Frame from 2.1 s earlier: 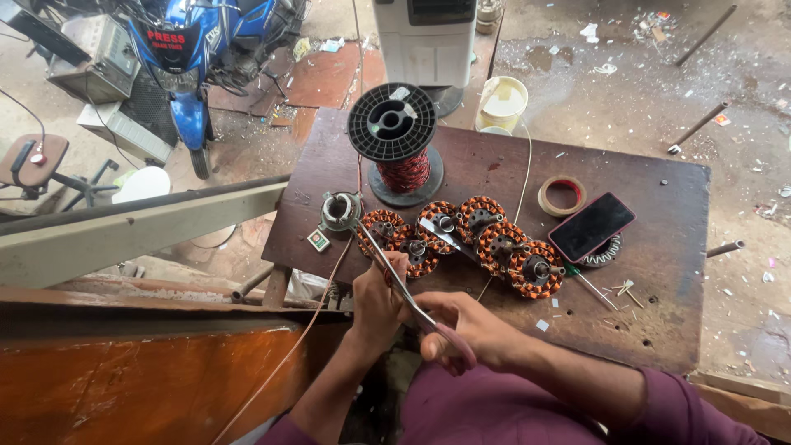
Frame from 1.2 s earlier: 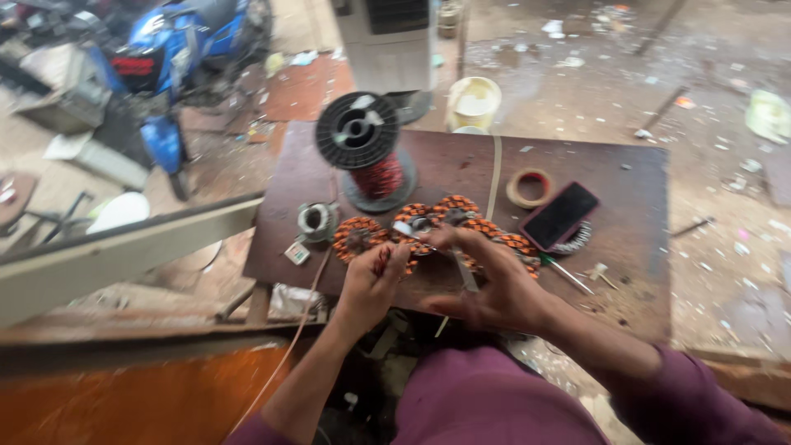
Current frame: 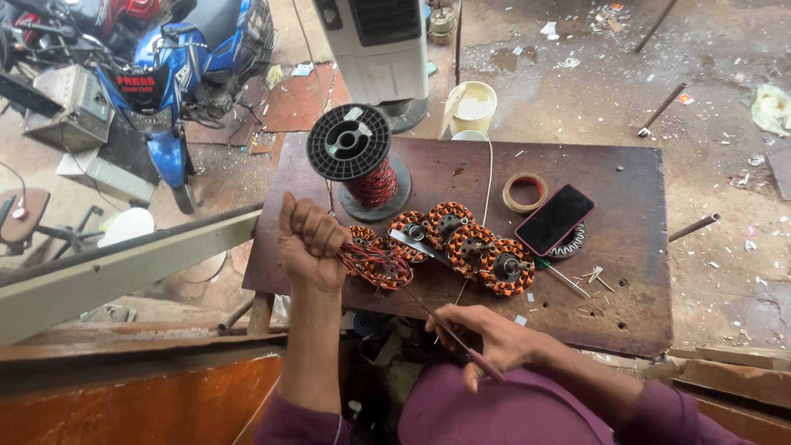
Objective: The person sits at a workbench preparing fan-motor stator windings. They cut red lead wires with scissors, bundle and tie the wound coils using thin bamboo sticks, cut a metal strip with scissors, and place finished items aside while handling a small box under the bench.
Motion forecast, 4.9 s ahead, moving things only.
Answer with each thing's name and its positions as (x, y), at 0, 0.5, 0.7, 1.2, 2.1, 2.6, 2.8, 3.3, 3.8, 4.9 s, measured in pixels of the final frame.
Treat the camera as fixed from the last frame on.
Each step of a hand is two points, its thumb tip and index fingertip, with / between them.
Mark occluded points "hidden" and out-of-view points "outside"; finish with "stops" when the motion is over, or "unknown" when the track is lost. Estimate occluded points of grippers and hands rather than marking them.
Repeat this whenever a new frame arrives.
large scissors with maroon handles: (451, 334) (427, 298) (437, 310) (439, 302) (438, 329) (446, 237) (475, 265) (610, 270) stops
bundle of red and black lead wires: (365, 257) (407, 260) (404, 245) (371, 237) (350, 215) (392, 244) (378, 255) (481, 331) (596, 255) (598, 256)
left hand: (284, 196)/(296, 232) (370, 219)/(378, 247) (330, 206)/(345, 228) (275, 186)/(299, 220) (241, 191)/(268, 224) (311, 216)/(323, 256) (287, 223)/(301, 256) (464, 254)/(450, 280) (599, 250)/(605, 254) (550, 247)/(549, 253)
right hand: (469, 395)/(432, 330) (458, 352)/(410, 296) (458, 391)/(425, 321) (497, 352)/(422, 328) (506, 393)/(420, 357) (497, 300)/(401, 255) (508, 302)/(435, 266) (573, 295)/(591, 280) (583, 257)/(569, 267) (558, 269)/(565, 261)

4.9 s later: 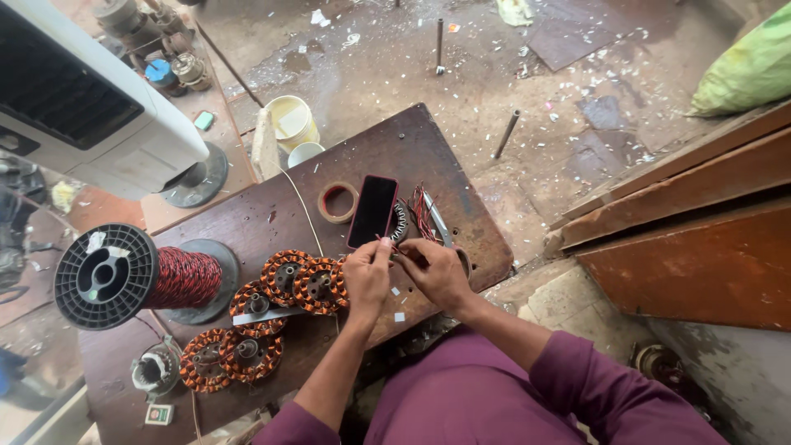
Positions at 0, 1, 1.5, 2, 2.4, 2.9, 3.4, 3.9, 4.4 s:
copper-wound fan stator: (321, 286) (321, 286) (321, 286) (321, 286) (341, 287) (360, 296) (380, 289) stops
single red lead wire: (384, 241) hidden hidden (291, 428) hidden hidden hidden hidden hidden
right hand: (398, 258)/(401, 246) (415, 247)/(417, 221) (393, 263)/(390, 246) (396, 267)/(394, 252) (389, 285)/(387, 264) (390, 286)/(391, 277) (419, 300)/(414, 274) (414, 311)/(421, 310) (428, 308)/(418, 276)

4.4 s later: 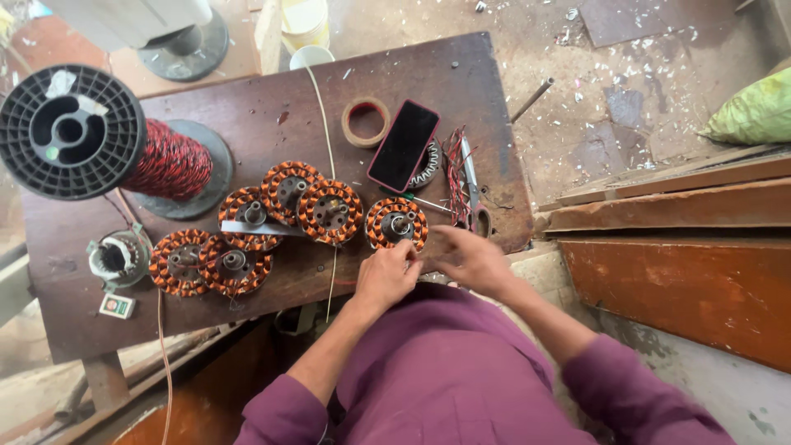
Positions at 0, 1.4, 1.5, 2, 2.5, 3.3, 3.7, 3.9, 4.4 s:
left hand: (421, 262)/(415, 254) (357, 251)/(358, 252) (366, 258)/(366, 258) (367, 232)/(368, 226) (410, 278)/(411, 278) (413, 284)/(412, 276) (409, 282)/(410, 272) (408, 284)/(410, 273) (406, 288)/(410, 274)
right hand: (435, 261)/(432, 225) (425, 246)/(425, 239) (432, 248)/(432, 242) (409, 296)/(395, 278) (421, 268)/(418, 269) (415, 289)/(421, 284) (420, 280)/(408, 266) (415, 277)/(408, 270) (405, 273)/(409, 285)

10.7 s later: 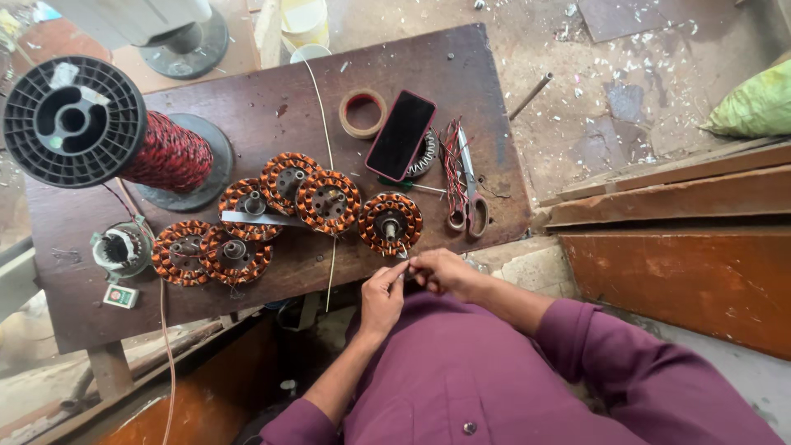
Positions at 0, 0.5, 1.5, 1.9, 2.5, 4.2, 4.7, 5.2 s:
single red lead wire: (409, 263) (409, 264) (366, 258) (365, 261) hidden hidden hidden hidden
left hand: (400, 275)/(406, 258) (402, 275)/(408, 259) (319, 253)/(319, 253) (319, 262)/(322, 255) (364, 340)/(340, 322) unknown
right hand: (408, 258)/(411, 268) (410, 262)/(412, 262) (406, 253)/(405, 255) (403, 259)/(404, 258) (457, 282)/(466, 288) unknown

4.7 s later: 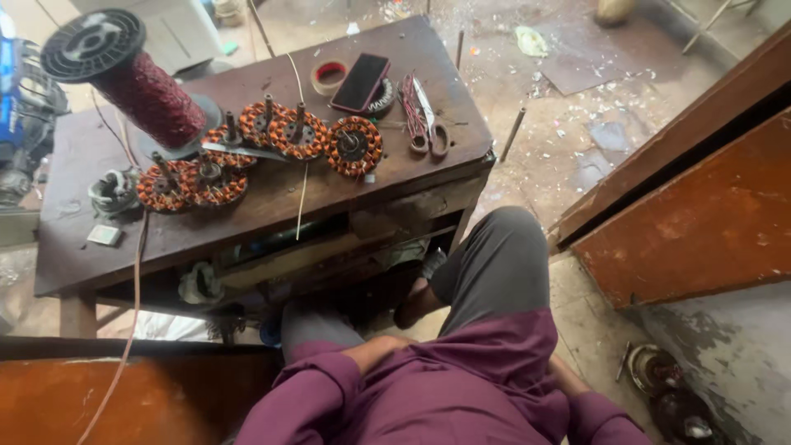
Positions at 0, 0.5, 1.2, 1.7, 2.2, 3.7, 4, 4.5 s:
single black lead wire: hidden hidden hidden (453, 121) hidden hidden (470, 193) (461, 220)
left hand: (442, 366)/(420, 369) (466, 388)/(457, 391) (440, 346)/(430, 350) (429, 334)/(420, 329) (424, 270)/(423, 268) (425, 237)/(430, 241) (449, 256)/(452, 258) (431, 283)/(434, 281)
right hand: (520, 382)/(522, 388) (503, 378)/(510, 386) (487, 294)/(498, 305) (470, 118)/(471, 111) (438, 119)/(443, 120) (419, 251)/(413, 252) (374, 217)/(373, 214) (367, 213)/(368, 220)

